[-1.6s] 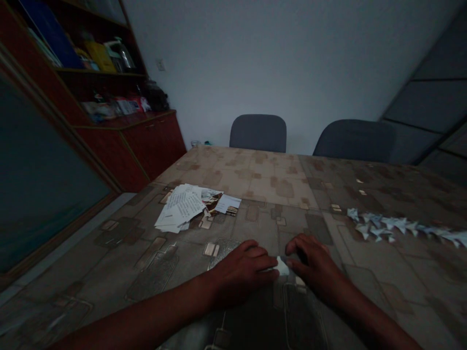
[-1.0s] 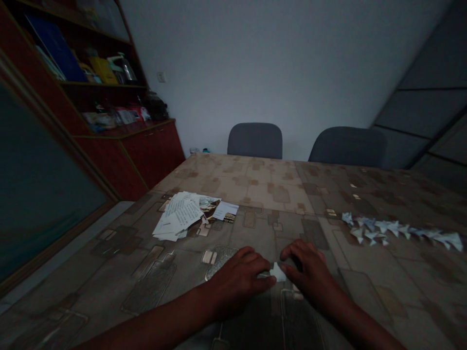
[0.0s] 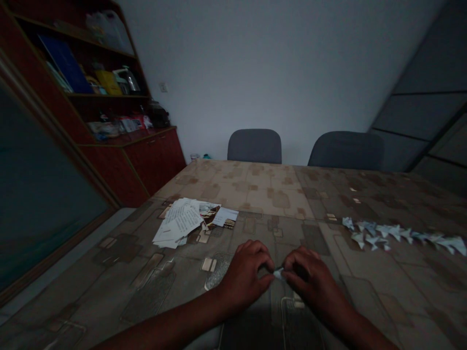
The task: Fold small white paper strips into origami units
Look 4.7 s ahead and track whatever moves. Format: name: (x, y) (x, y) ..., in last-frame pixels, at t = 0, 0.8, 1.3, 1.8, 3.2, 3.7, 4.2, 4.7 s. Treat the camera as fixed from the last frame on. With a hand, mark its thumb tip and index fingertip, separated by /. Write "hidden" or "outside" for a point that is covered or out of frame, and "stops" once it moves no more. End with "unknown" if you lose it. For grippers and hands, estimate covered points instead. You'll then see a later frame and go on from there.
left hand: (274, 278)/(273, 273) (279, 284)/(275, 279) (277, 281)/(277, 282) (276, 282)/(276, 282) (271, 288)/(278, 284) (272, 293)/(279, 285) (279, 317)/(288, 291) (279, 284)/(280, 283)
right hand: (284, 270)/(287, 275) (283, 279)/(288, 287) (286, 281)/(287, 286) (289, 276)/(287, 279) (289, 276)/(285, 272) (298, 278)/(284, 282) (290, 275)/(288, 281) (293, 276)/(293, 284)

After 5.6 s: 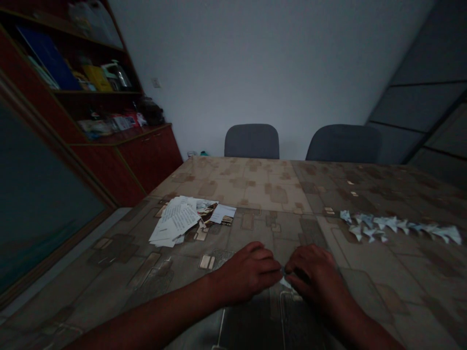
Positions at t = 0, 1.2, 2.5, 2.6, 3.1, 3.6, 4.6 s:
small folded white paper: (285, 279) (284, 277) (284, 275) (285, 275) (284, 275) (280, 272) (275, 258)
left hand: (277, 281)/(282, 277) (283, 280)/(277, 280) (279, 274)/(277, 272) (279, 274)/(276, 270) (277, 283)/(281, 281) (276, 281)/(281, 281) (274, 263)/(273, 268)
right hand: (292, 272)/(288, 276) (293, 277)/(293, 286) (292, 274)/(292, 274) (295, 274)/(293, 272) (301, 275)/(294, 273) (292, 274)/(284, 268) (279, 264)/(282, 258)

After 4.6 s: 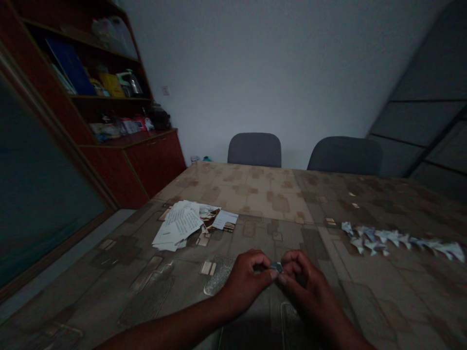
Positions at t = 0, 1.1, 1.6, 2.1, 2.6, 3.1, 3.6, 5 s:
small folded white paper: (277, 267) (278, 273) (278, 266) (270, 258) (278, 278) (280, 277) (280, 275) (278, 273)
left hand: (276, 272)/(274, 278) (274, 273)/(275, 279) (274, 270)/(274, 270) (268, 259)/(266, 265) (279, 286)/(276, 278) (281, 289)/(277, 288) (275, 283)/(275, 282) (272, 281)/(274, 280)
right hand: (280, 273)/(283, 268) (285, 278)/(284, 281) (280, 274)/(284, 285) (289, 268)/(289, 277) (283, 281)/(285, 289) (286, 286)/(285, 290) (288, 281)/(286, 284) (288, 277)/(285, 279)

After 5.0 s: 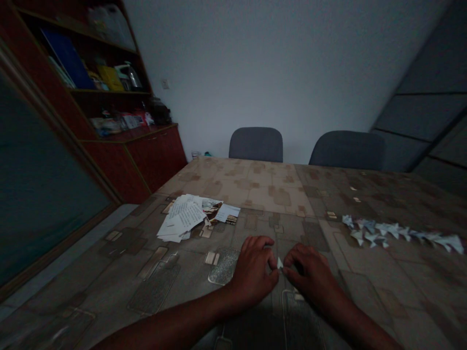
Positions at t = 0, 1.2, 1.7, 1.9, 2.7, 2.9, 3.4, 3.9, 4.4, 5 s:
small folded white paper: (279, 263) (282, 265) (282, 273) (283, 271) (281, 272) (282, 269) (279, 272) (281, 260) (280, 265) (279, 256)
right hand: (289, 268)/(286, 270) (285, 262)/(288, 271) (284, 266)/(287, 276) (286, 265)/(289, 274) (286, 261)/(289, 274) (287, 258)/(291, 272) (283, 264)/(286, 274) (286, 257)/(289, 270) (284, 262)/(286, 273) (290, 255)/(286, 251)

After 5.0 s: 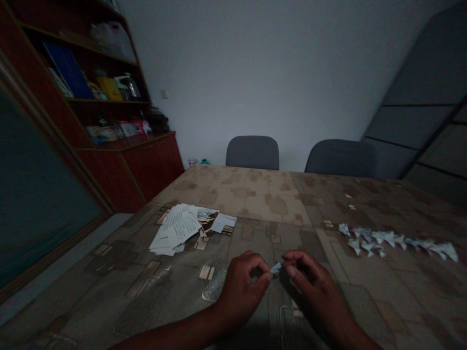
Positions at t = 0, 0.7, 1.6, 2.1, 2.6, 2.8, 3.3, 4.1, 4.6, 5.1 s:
small folded white paper: (276, 268) (279, 270) (279, 276) stops
left hand: (271, 275)/(270, 283) (274, 275)/(273, 278) (275, 280)/(278, 281) (283, 275)/(280, 280) (284, 276)/(280, 279) (283, 275)/(279, 278) (283, 276)/(280, 280) (282, 274)/(278, 278) (280, 273)/(278, 278) (285, 273)/(273, 277)

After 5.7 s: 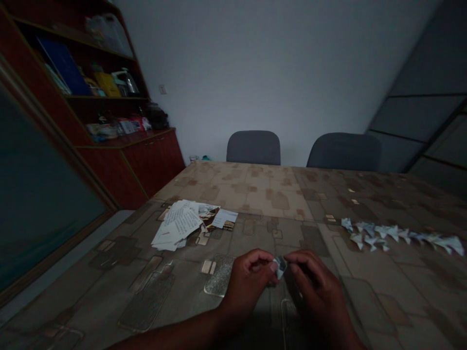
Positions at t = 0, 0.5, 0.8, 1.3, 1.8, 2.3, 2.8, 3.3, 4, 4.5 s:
left hand: (279, 262)/(276, 267) (281, 268)/(278, 272) (279, 266)/(276, 270) (279, 261)/(275, 269) (282, 266)/(277, 273) (277, 262)/(274, 269) (277, 260)/(274, 267) (274, 258)/(271, 259) (282, 275)/(279, 271) (279, 266)/(275, 264)
right hand: (292, 264)/(285, 263) (287, 271)/(280, 264) (286, 273)/(279, 263) (287, 272)/(277, 261) stops

